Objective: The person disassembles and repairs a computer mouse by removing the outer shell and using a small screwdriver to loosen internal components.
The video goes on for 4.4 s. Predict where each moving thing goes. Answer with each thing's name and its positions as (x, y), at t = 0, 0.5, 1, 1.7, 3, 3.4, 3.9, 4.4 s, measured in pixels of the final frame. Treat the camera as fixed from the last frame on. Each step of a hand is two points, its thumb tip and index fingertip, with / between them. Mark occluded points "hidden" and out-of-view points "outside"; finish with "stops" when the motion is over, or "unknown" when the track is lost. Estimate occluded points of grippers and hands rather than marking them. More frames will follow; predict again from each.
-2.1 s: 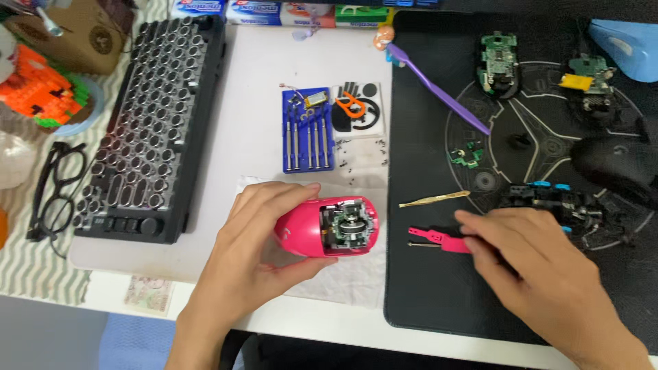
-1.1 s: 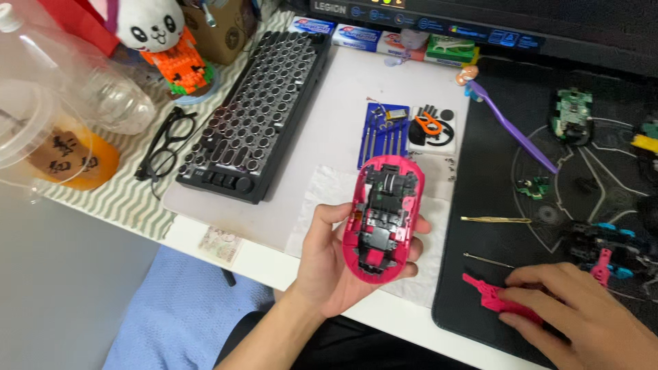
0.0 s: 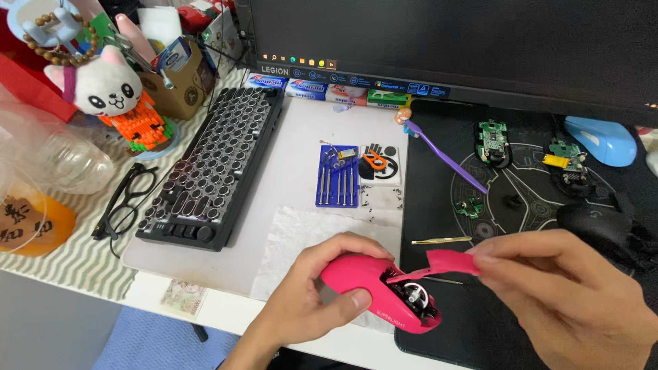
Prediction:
pink mouse shell: (380, 293) (375, 270) (380, 268) (390, 284) (412, 277) (359, 240) (378, 246) (390, 296)
pink mouse button cover: (444, 263) (458, 277) (435, 298) (426, 284) hidden hidden hidden (410, 318)
pink mouse button cover: (534, 266) (534, 266) (534, 266) (534, 266) (534, 266) (530, 306) (502, 313) (489, 276)
left hand: (369, 290)/(384, 258) (364, 302)/(354, 253) (370, 303)/(360, 251) (381, 298)/(387, 255) (402, 270)/(413, 238) (358, 235)/(364, 211) (368, 242)/(376, 221) (370, 291)/(388, 293)
right hand: (486, 270)/(473, 259) (485, 300)/(479, 278) (463, 332)/(453, 308) (441, 324)/(450, 299) (542, 249)/(520, 214) (538, 319)/(564, 311) (524, 334)/(521, 302) (530, 289)/(531, 274)

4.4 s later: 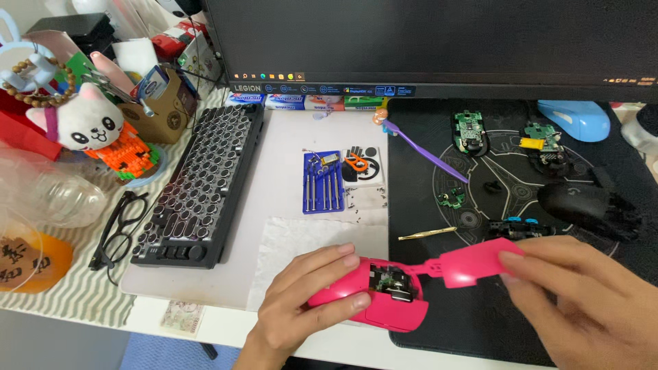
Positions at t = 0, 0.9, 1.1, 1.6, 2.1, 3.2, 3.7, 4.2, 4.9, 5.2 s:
pink mouse shell: (370, 294) (366, 292) (375, 270) (378, 267) (373, 268) (285, 223) (359, 266) (361, 267) (360, 263) (335, 254)
pink mouse button cover: (391, 313) (387, 300) hidden hidden hidden hidden hidden hidden hidden hidden
pink mouse button cover: (468, 264) (386, 265) hidden hidden hidden hidden hidden hidden hidden hidden
small silver screwdriver: hidden hidden hidden hidden hidden (417, 273) (392, 189) (384, 210) (399, 204) (435, 173)
left hand: (352, 292)/(367, 291) (345, 276)/(343, 257) (355, 270)/(353, 230) (383, 278)/(377, 255) (382, 282)/(382, 255) (297, 225)/(302, 223) (321, 248)/(369, 236) (326, 247)/(359, 234) (351, 264)/(358, 232) (325, 257)/(330, 225)
right hand: (504, 272)/(501, 258) (439, 298)/(403, 265) (435, 279)/(420, 232) (419, 242)/(398, 231) (404, 264)/(391, 229) (422, 275)/(425, 274) (403, 202)/(384, 195) (363, 222)/(351, 220) (377, 218)/(359, 213) (427, 179)/(403, 176)

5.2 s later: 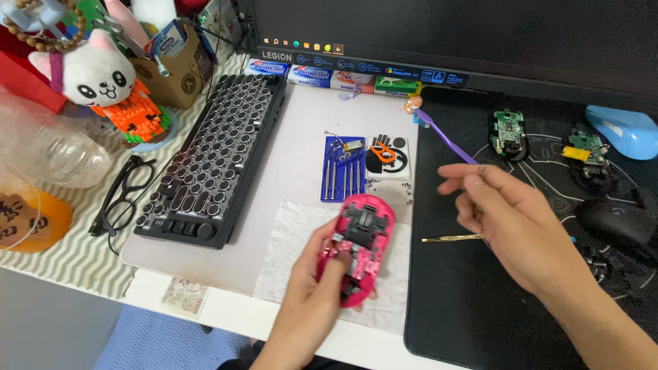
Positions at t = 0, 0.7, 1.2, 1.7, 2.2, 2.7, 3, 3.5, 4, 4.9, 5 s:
pink mouse shell: (357, 249) (314, 219) (299, 223) (306, 238) (318, 233) (321, 231) (322, 229) (318, 231) (317, 234) (348, 254) (351, 257)
small silver screwdriver: (480, 175) (460, 198) (494, 189) (453, 181) (439, 184) (436, 188) (435, 188) (440, 185) (448, 187) (394, 243) (391, 247)
left hand: (347, 252)/(354, 217) (286, 217)/(319, 202) (269, 219)/(309, 192) (275, 209)/(324, 201) (290, 212)/(328, 200) (293, 213)/(331, 201) (294, 211)/(333, 200) (285, 212)/(333, 204) (283, 220)/(333, 204) (307, 226)/(364, 219) (316, 229)/(364, 216)
right hand: (469, 180)/(440, 173) (451, 205)/(449, 185) (485, 198)/(481, 182) (447, 176)/(434, 180) (430, 183)/(425, 178) (429, 186)/(422, 183) (428, 186)/(422, 182) (433, 185)/(427, 182) (442, 183)/(432, 181) (387, 242)/(377, 239) (382, 245)/(370, 241)

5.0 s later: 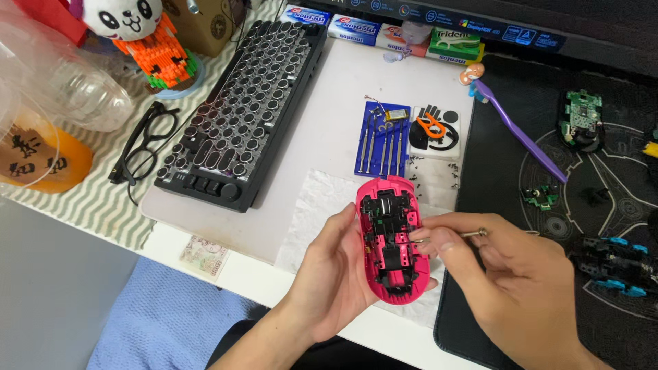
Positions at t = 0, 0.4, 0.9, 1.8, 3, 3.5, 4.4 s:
pink mouse shell: (393, 241) (396, 244) (395, 244) (400, 248) (397, 251) (393, 250) (396, 254)
small silver screwdriver: (448, 237) (425, 244) (421, 242) (419, 250) hidden hidden hidden
left hand: (357, 205)/(411, 197) (362, 211)/(413, 207) (363, 210)/(415, 208) (362, 214)/(416, 213) (369, 221)/(415, 218) (365, 218)/(410, 220) (367, 220)/(418, 222)
right hand: (437, 234)/(423, 227) (411, 242)/(404, 232) (408, 241)/(401, 232) (403, 248)/(401, 237) (375, 259)/(403, 259) (374, 253)/(410, 254) (365, 259)/(415, 261)

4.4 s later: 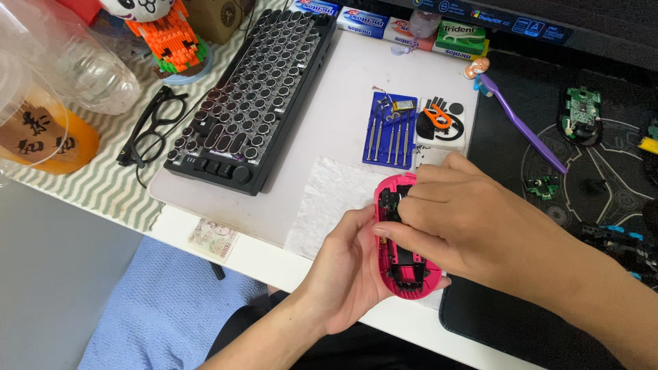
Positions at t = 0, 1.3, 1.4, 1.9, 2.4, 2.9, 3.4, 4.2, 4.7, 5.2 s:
pink mouse shell: (407, 236) (404, 237) (404, 237) (401, 237) (400, 237) (400, 237) (396, 231) (402, 237) (410, 247) (420, 245)
small silver screwdriver: hidden hidden hidden hidden hidden hidden (454, 220) (519, 173) (428, 180) (439, 177)
left hand: (380, 203)/(429, 206) (377, 205)/(424, 204) (377, 204)/(429, 204) (375, 199)/(422, 201) (372, 200)/(419, 199) (369, 199)/(422, 201) (364, 195)/(416, 192) (376, 200)/(426, 201) (386, 207)/(436, 221) (391, 204)/(437, 212)
right hand: (382, 236)/(429, 239) (402, 234)/(426, 239) (402, 235)/(422, 240) (392, 248)/(442, 251) (393, 243)/(433, 248) (409, 242)/(415, 247) (445, 223)/(443, 233) (502, 167)/(491, 211) (400, 194)/(390, 196) (415, 186)/(399, 190)

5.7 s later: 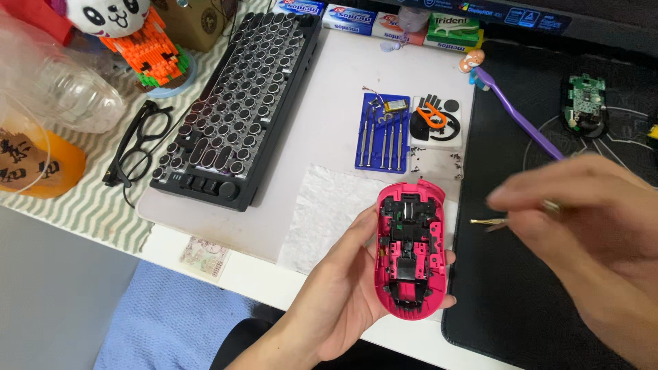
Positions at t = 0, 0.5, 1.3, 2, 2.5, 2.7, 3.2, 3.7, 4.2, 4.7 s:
pink mouse shell: (410, 250) (411, 251) (412, 252) (415, 255) (415, 254) (417, 256) (417, 257) (417, 258) (415, 264) (415, 264)
small silver screwdriver: (526, 215) (456, 289) (448, 286) (451, 263) (453, 260) (454, 261) (455, 268) (455, 275) (449, 296) (452, 303)
left hand: (377, 214)/(418, 198) (375, 213)/(428, 214) (377, 216)/(422, 202) (382, 216)/(425, 198) (383, 217)/(428, 202) (384, 218)/(427, 199) (379, 225)/(424, 197) (410, 263)/(412, 195) (397, 266)/(415, 203) (397, 264)/(414, 203)
right hand: (520, 211)/(503, 200) (450, 294)/(449, 278) (447, 294)/(438, 279) (447, 255)/(447, 256) (448, 251)/(445, 248) (449, 253)/(448, 247) (451, 258)/(451, 258) (456, 274)/(442, 265) (442, 309)/(442, 286) (448, 327)/(439, 291)

